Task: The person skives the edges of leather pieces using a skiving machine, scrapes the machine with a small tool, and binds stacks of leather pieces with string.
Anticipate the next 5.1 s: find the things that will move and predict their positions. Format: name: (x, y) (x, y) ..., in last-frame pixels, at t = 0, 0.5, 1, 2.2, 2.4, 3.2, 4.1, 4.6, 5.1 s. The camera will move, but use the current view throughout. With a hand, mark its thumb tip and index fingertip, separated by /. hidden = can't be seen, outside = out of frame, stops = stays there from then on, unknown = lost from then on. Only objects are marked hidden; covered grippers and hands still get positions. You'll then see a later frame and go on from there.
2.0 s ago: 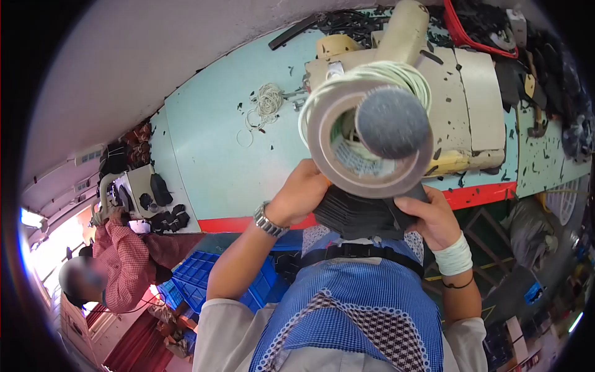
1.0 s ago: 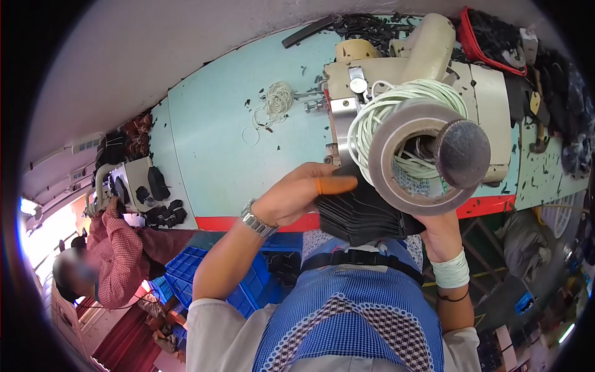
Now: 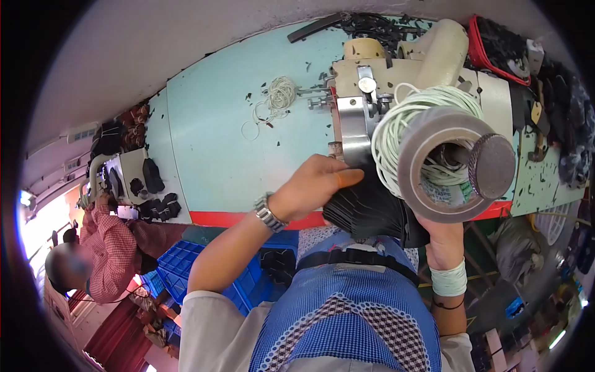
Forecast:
stack of black leather pieces: (374, 206) (373, 204) (374, 203) (374, 200) (375, 203) (385, 207) (391, 203) (394, 201) (414, 209)
left hand: (355, 170)/(356, 184) (357, 175)/(353, 189) (349, 159)/(357, 176) (355, 180)/(356, 182) (349, 183)/(350, 182) (353, 186)/(351, 197) (352, 184)/(355, 189) (350, 177)/(351, 178) (367, 175)/(366, 188)
right hand: (416, 205)/(418, 185) (419, 204)/(421, 185) (419, 202)/(424, 183) (420, 201)/(428, 179) (421, 203)/(429, 181) (419, 208)/(426, 190) (424, 209)/(434, 189) (418, 209)/(427, 188) (425, 213)/(436, 193)

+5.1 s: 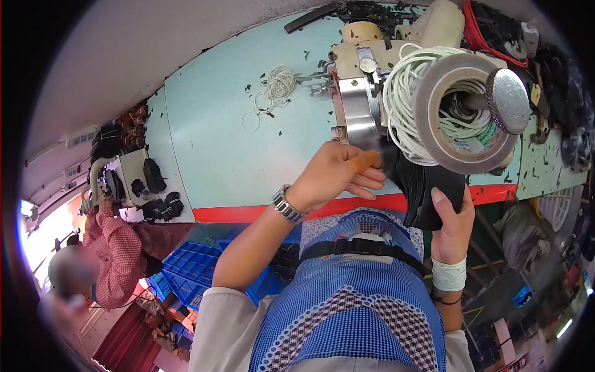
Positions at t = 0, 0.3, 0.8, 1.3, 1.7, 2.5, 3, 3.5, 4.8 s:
stack of black leather pieces: (423, 188) (219, 328) (355, 233) (383, 259) (363, 200) (362, 224) (343, 188) (333, 184) (313, 192)
left hand: (373, 154)/(373, 169) (351, 184)/(358, 191) (345, 274)/(346, 201) (370, 282)/(376, 226) (346, 178)/(352, 174) (384, 188)/(385, 177) (354, 138)/(353, 149) (352, 140)/(360, 143) (352, 160)/(360, 139)
right hand: (436, 191)/(445, 171) (273, 327)/(235, 293) (334, 270)/(365, 231) (410, 226)/(405, 211) (423, 131)/(426, 95) (393, 173)/(391, 160) (443, 147)/(441, 128) (448, 132)/(454, 121) (430, 156)/(428, 144)

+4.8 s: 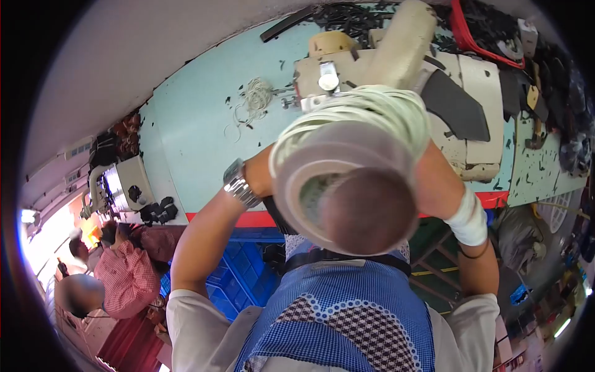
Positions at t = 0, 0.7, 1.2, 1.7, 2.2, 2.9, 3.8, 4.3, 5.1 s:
stack of black leather pieces: (277, 212) (359, 260) (255, 224) (286, 201) (287, 224) (362, 208) (286, 221) (284, 200) (277, 207)
left hand: (315, 181)/(325, 158) (328, 260)/(343, 233) (250, 183)/(249, 191) (305, 167)/(321, 161) (298, 162)/(311, 144) (310, 180)/(316, 153) (307, 170)/(313, 155) (311, 171)/(321, 150) (309, 177)/(321, 154)
right hand: (392, 179)/(390, 166) (424, 200)/(413, 208) (396, 215)/(354, 167) (443, 141)/(451, 101) (432, 152)/(435, 136) (397, 176)/(390, 164) (403, 163)/(391, 134) (420, 194)/(418, 183) (426, 191)/(420, 176)

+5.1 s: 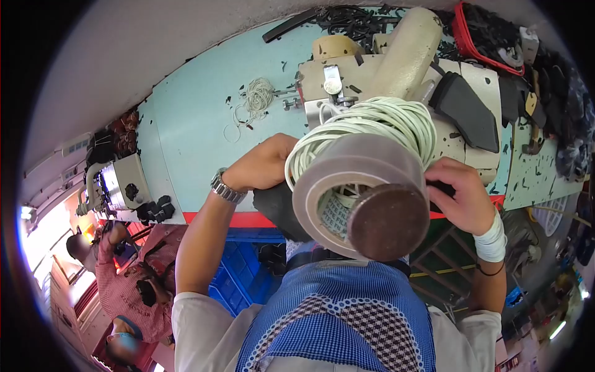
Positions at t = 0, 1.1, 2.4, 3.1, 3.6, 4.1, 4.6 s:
stack of black leather pieces: (279, 209) (364, 251) (281, 216) (275, 205) (470, 110) stops
left hand: (311, 180)/(323, 157) (325, 241)/(328, 225) (323, 187)/(333, 159) (307, 190)/(326, 164) (314, 181)/(326, 150) (307, 188)/(314, 140) (370, 247)/(366, 237)
right hand: (426, 195)/(420, 181) (454, 164)/(464, 158) (407, 196)/(404, 186) (422, 191)/(418, 172) (474, 147)/(479, 129) (461, 166)/(464, 150) (484, 159)/(492, 145)

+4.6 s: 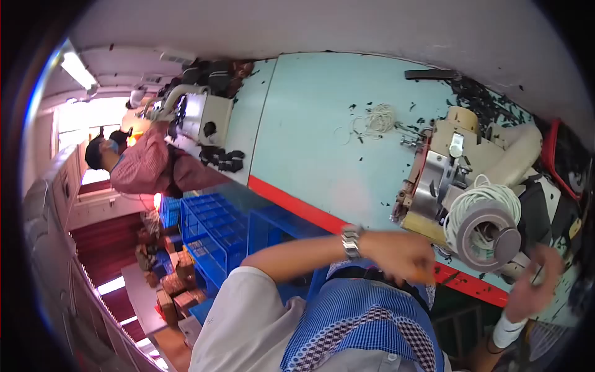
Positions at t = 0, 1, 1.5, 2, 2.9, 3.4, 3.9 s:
stack of black leather pieces: (534, 212) (417, 306) (390, 304) (280, 265) (277, 281) (289, 280) (314, 249)
left hand: (429, 281)/(425, 274) (424, 320)/(441, 300) (386, 282)/(407, 286) (244, 276)/(273, 233) (234, 249)/(271, 241) (265, 254)/(285, 257) (306, 285)/(310, 226)
right hand: (529, 250)/(538, 243) (528, 241)/(523, 241) (415, 336)/(402, 336) (271, 293)/(307, 237) (290, 318)/(293, 262) (311, 308)/(308, 259) (299, 271)/(344, 220)

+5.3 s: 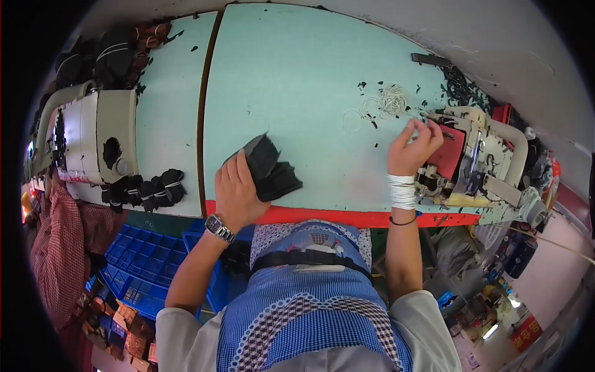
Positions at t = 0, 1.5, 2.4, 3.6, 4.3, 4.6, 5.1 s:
stack of black leather pieces: (265, 169) (304, 225) (372, 314) (390, 295) (262, 297) hidden hidden
white elastic string loop: (351, 121) (313, 260) (348, 330) (396, 286) hidden hidden hidden
left hand: (262, 194)/(243, 150) (325, 271)/(292, 205) (374, 371)/(377, 324) (390, 334)/(367, 336) (242, 289)/(239, 282) (51, 122)/(42, 128) unknown
right hand: (412, 124)/(417, 120) (342, 306)/(384, 289) (380, 302)/(387, 290) (411, 314)/(375, 288) (301, 255)/(295, 237) (185, 139)/(195, 120) (101, 54)/(114, 43)

